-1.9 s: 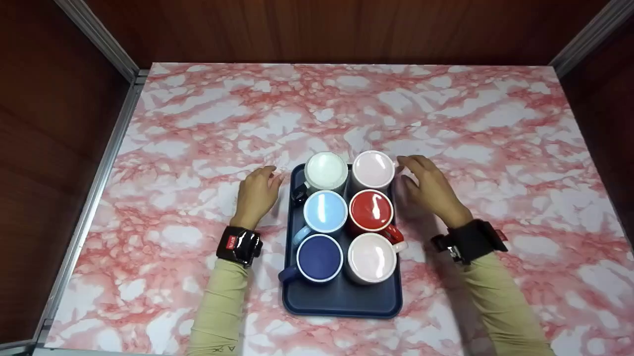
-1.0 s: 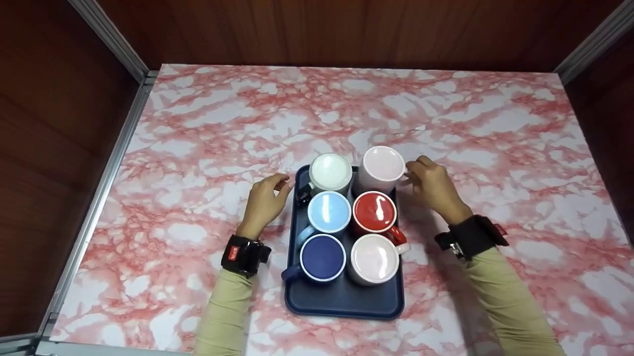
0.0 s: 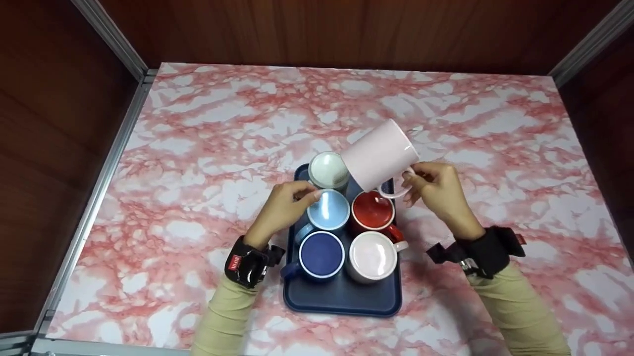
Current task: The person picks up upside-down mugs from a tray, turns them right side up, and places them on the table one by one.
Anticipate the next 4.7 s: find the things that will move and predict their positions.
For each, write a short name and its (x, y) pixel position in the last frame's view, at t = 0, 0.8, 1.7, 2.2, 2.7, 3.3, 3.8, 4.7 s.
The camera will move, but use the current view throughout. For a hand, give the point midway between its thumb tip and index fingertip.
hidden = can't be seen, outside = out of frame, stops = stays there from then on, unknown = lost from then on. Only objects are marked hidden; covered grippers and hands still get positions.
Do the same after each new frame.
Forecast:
pink mug: (379, 155) (360, 159) (347, 156) (331, 149) (280, 129) (267, 141) (270, 147) (272, 145)
left hand: (326, 192) (354, 199) (346, 186) (328, 179) (287, 158) (273, 161) (273, 164) (268, 163)
right hand: (406, 173) (377, 188) (357, 193) (367, 191) (410, 178) (433, 180) (428, 184) (425, 202)

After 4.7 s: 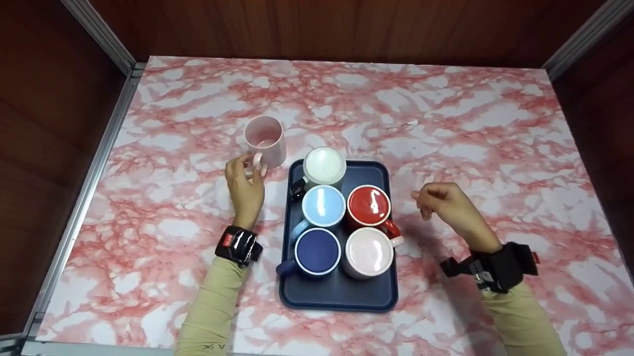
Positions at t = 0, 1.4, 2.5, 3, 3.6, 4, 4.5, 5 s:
white ribbed mug with black handle: (325, 168) (325, 168) (325, 168) (327, 167) (321, 163) (322, 152) (329, 155) (355, 173)
left hand: (262, 159) (301, 197) (305, 183) (310, 182) (304, 175) (299, 164) (297, 166) (312, 183)
right hand: (421, 198) (428, 201) (425, 201) (423, 201) (422, 201) (422, 201) (416, 203) (387, 216)

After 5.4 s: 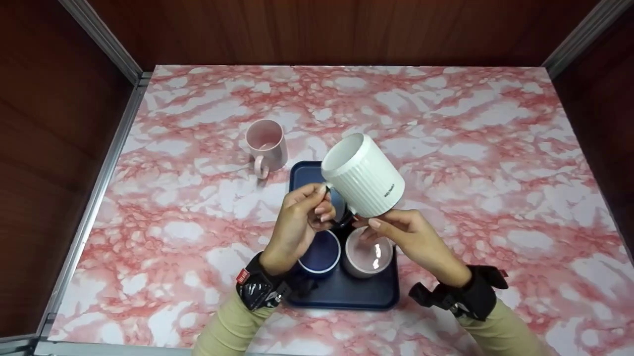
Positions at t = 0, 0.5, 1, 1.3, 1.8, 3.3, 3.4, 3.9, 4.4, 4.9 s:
white ribbed mug with black handle: (363, 175) (371, 175) (380, 176) (383, 177) (388, 175) (393, 142) (385, 138) (351, 133) (329, 132) (324, 131)
left hand: (331, 191) (339, 194) (353, 200) (359, 202) (364, 204) (291, 172) (288, 173) (272, 181) (264, 197) (266, 199)
right hand: (370, 218) (365, 225) (372, 220) (378, 220) (388, 217) (414, 174) (408, 168) (378, 149) (358, 145) (352, 143)

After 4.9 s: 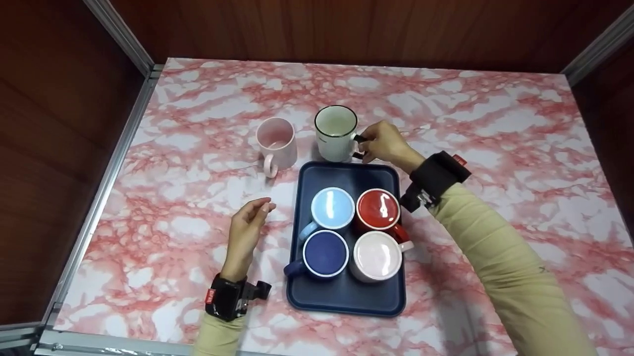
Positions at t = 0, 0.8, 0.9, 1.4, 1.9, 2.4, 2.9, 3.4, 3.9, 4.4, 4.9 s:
white ribbed mug with black handle: (336, 133) (320, 134) (322, 134) (313, 133) stops
left hand: (275, 199) (276, 202) (276, 203) (280, 205) (282, 204) (291, 202) (302, 197) (305, 199) (296, 201) (295, 203) (310, 198)
right hand: (363, 145) (346, 154) (343, 158) (331, 167) (357, 162) (391, 167) (404, 210) (399, 231) (405, 226) (411, 219) (407, 219)

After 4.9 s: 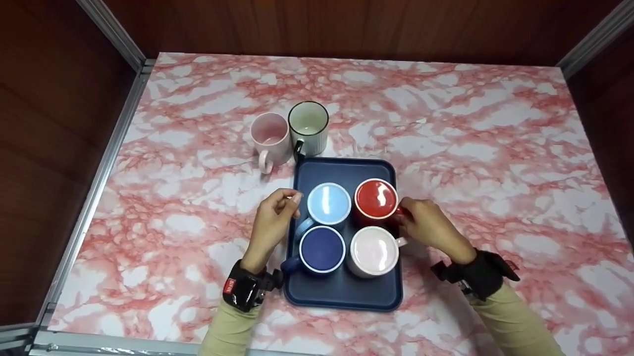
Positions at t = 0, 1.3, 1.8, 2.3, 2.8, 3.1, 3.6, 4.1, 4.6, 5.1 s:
red mug: (375, 202) (387, 171) (382, 170) (375, 173) (366, 178) (365, 178) (362, 180) (364, 182) stops
left hand: (306, 194) (330, 211) (359, 219) (365, 212) (360, 208) (359, 209) (357, 209) (357, 210) (360, 211) (365, 210)
right hand: (404, 214) (409, 199) (399, 201) (392, 208) (385, 213) (380, 215) (382, 213) (368, 230) (372, 225) (373, 232)

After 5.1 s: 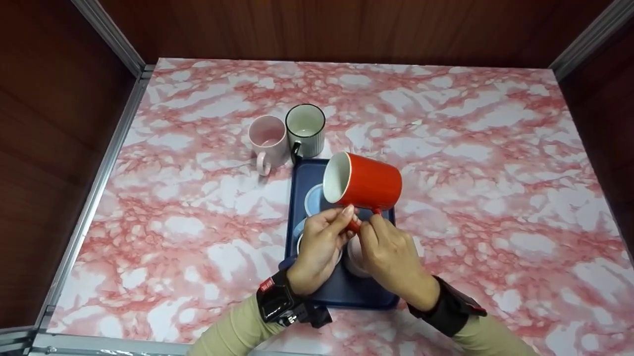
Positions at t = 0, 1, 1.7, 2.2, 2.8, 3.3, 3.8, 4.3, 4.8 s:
red mug: (363, 181) (366, 175) (360, 172) (365, 174) (377, 161) (375, 139) (364, 127) (353, 131) (353, 129)
left hand: (361, 208) (369, 201) (371, 195) (367, 195) (319, 183) (283, 184) (273, 194) (269, 204) (271, 209)
right hand: (369, 229) (367, 217) (372, 212) (384, 205) (400, 187) (397, 162) (380, 143) (365, 146) (360, 147)

